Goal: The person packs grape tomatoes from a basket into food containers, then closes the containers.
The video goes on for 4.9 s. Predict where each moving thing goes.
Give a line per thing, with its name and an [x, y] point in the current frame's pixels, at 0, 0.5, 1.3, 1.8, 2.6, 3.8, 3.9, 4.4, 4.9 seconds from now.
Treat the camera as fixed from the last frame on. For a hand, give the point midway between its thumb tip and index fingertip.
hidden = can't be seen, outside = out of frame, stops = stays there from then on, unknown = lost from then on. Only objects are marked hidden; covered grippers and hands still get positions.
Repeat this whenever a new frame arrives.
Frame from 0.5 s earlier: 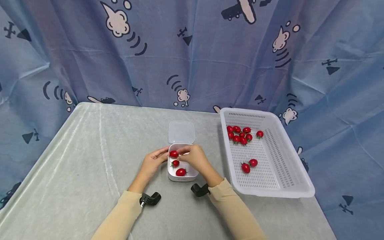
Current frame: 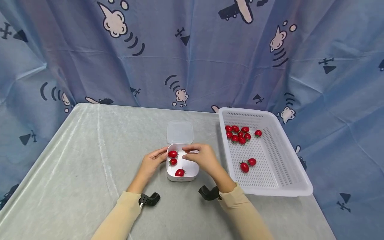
red grape tomato: [252, 162] [252, 162] [252, 162] [252, 162] [252, 162] [252, 162] [252, 162] [247, 161] [245, 152]
right hand: [189, 153] [201, 149] [227, 141] [247, 145] [258, 150] [257, 158] [256, 158] [251, 158] [251, 149]

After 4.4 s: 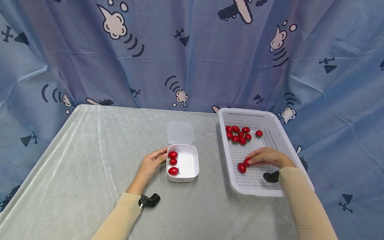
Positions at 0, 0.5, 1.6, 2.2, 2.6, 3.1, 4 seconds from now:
red grape tomato: [247, 162] [245, 152] [220, 141] [203, 140] [195, 140] [186, 143] [181, 152]
right hand: [252, 159] [251, 150] [228, 138] [211, 138] [204, 137] [194, 141] [187, 151]

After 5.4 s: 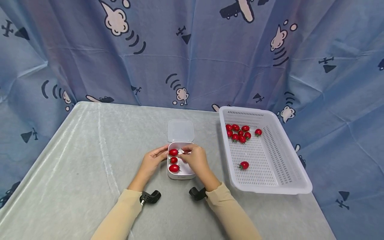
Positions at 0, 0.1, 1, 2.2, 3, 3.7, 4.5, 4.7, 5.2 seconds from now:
right hand: [187, 153] [187, 152] [224, 130] [257, 122] [257, 128] [253, 133] [248, 136] [248, 136] [249, 133]

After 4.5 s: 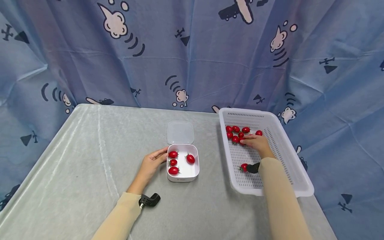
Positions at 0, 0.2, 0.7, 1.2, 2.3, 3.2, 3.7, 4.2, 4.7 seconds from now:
red grape tomato: [242, 141] [242, 142] [243, 138] [241, 132] [226, 125] [204, 133] [196, 136] [189, 139] [185, 147]
right hand: [249, 137] [248, 137] [249, 134] [247, 128] [232, 123] [211, 131] [203, 133] [196, 138] [191, 146]

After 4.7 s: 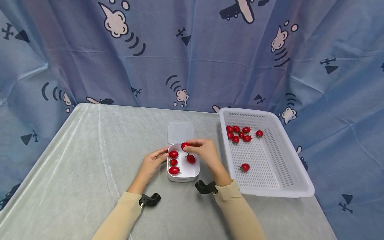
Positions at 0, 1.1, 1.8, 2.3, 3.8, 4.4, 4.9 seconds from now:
red grape tomato: [185, 147] [180, 156] [179, 157] [181, 165] stops
right hand: [191, 146] [185, 156] [184, 157] [185, 156] [234, 122] [249, 120] [255, 121]

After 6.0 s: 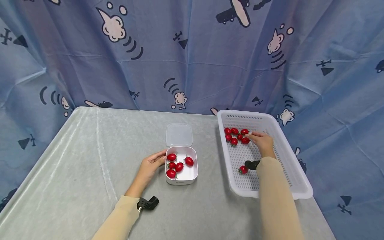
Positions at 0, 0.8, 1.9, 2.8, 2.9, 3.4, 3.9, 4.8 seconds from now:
red grape tomato: [245, 141] [244, 141] [244, 133] [234, 122] [231, 123] [225, 125] [218, 131] [202, 138]
right hand: [255, 133] [251, 137] [249, 130] [239, 119] [237, 120] [230, 123] [222, 129] [206, 136]

